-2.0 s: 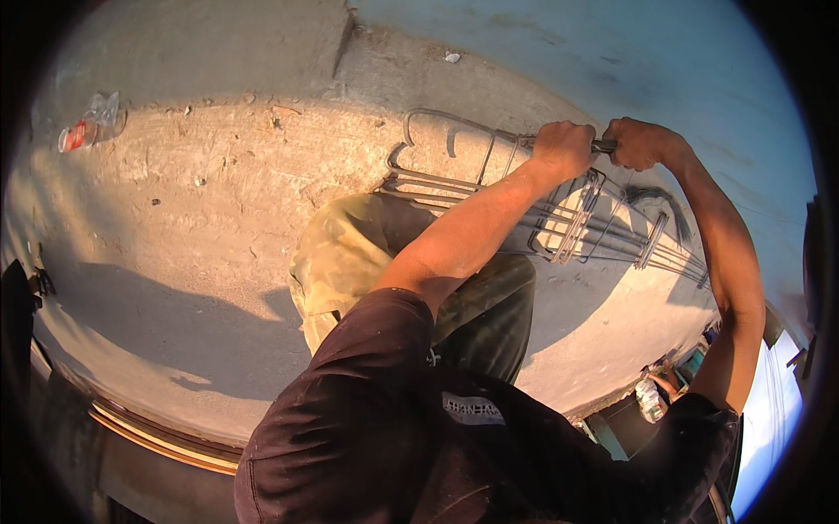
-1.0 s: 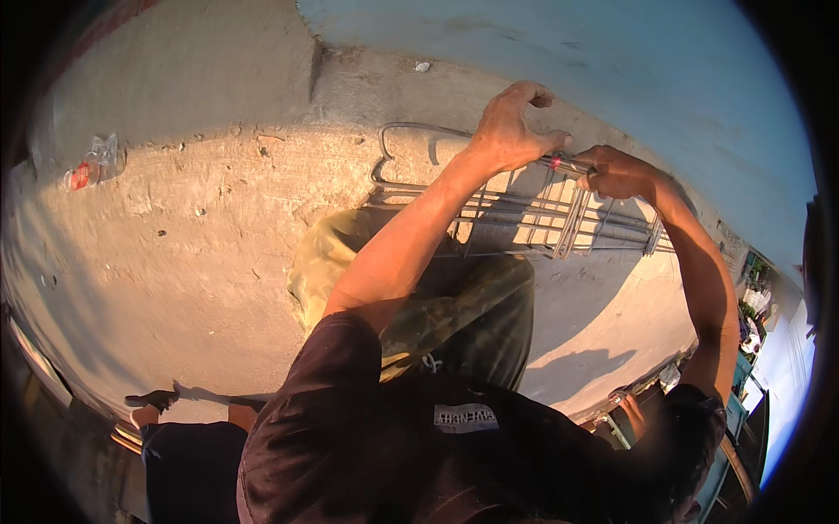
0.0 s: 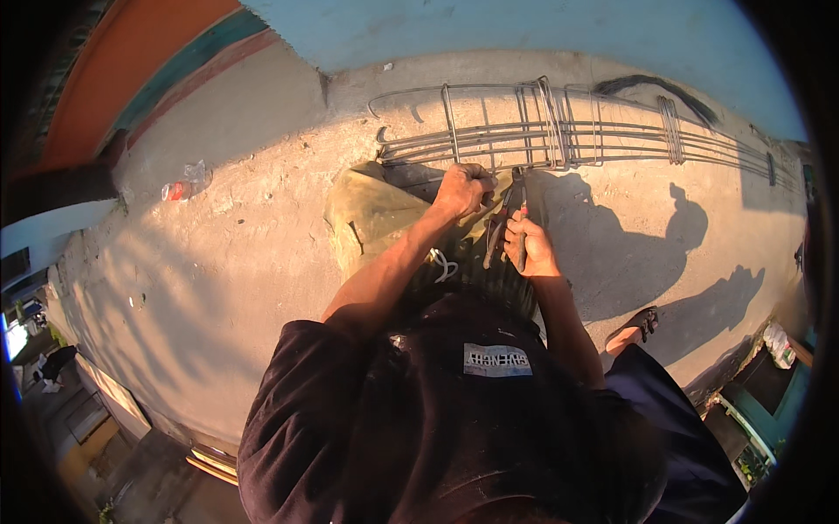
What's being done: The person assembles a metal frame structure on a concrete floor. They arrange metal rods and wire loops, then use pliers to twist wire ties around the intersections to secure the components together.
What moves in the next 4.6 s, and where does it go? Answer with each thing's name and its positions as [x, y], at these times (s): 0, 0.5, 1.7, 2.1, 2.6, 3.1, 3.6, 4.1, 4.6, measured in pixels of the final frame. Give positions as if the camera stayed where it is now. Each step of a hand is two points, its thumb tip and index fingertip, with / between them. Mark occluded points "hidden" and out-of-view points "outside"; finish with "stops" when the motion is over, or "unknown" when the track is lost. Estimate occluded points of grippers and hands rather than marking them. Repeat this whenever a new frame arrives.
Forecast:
metal pincer pliers with red handles: [509, 216] hidden [555, 211] stops
thin tie wire: [488, 181] [494, 198] hidden hidden hidden hidden hidden hidden [459, 144]
left hand: [487, 181]/[485, 187] [498, 201]/[494, 206] [423, 150]/[419, 145] [429, 145]/[421, 147] [429, 163]/[420, 161] [424, 154]/[414, 153] [446, 148]/[440, 140] [453, 143]/[446, 142] [451, 141]/[444, 139]
right hand: [510, 223]/[509, 214] [547, 205]/[550, 197] [499, 192]/[493, 193] [502, 177]/[496, 180] [494, 136]/[493, 138] [500, 132]/[498, 134] [507, 128]/[505, 129] [507, 126]/[506, 128] [471, 146]/[468, 141]

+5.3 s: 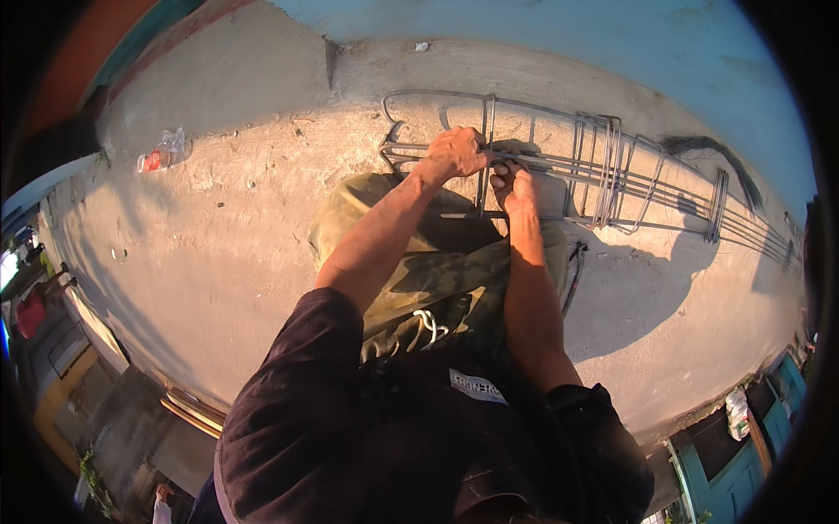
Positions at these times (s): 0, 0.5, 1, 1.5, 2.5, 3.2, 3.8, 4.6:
left hand: [484, 153]/[477, 147] [492, 153]/[479, 146] [479, 143]/[490, 124] [486, 159]/[481, 154] [482, 149]/[481, 149] [489, 163]/[485, 149] [485, 160]/[478, 141] [496, 163]/[491, 154]
right hand: [509, 160]/[510, 152] [500, 156]/[499, 149] [491, 155]/[495, 140] [494, 159]/[491, 155] [492, 169]/[483, 158] [504, 172]/[505, 170] [496, 161]/[489, 157] [507, 172]/[510, 173]

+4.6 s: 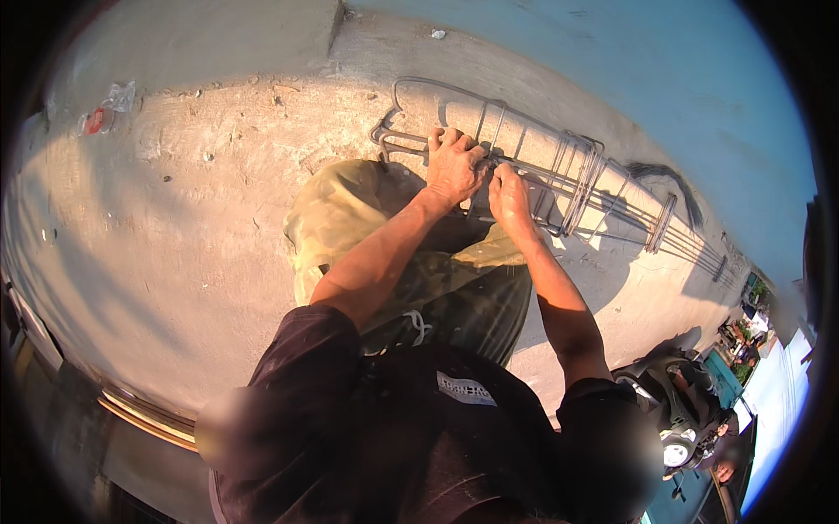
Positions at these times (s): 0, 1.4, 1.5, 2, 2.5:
metal pincer pliers with red handles: hidden [523, 172] [517, 168] [506, 169] [519, 208]
left hand: [485, 165]/[481, 155] [490, 178]/[479, 150] [491, 177]/[481, 149] [491, 177]/[482, 149] [512, 195]/[529, 161]
right hand: [493, 174]/[495, 175] [548, 187]/[535, 175] [554, 183]/[538, 170] [542, 185]/[536, 173] [525, 191]/[526, 201]

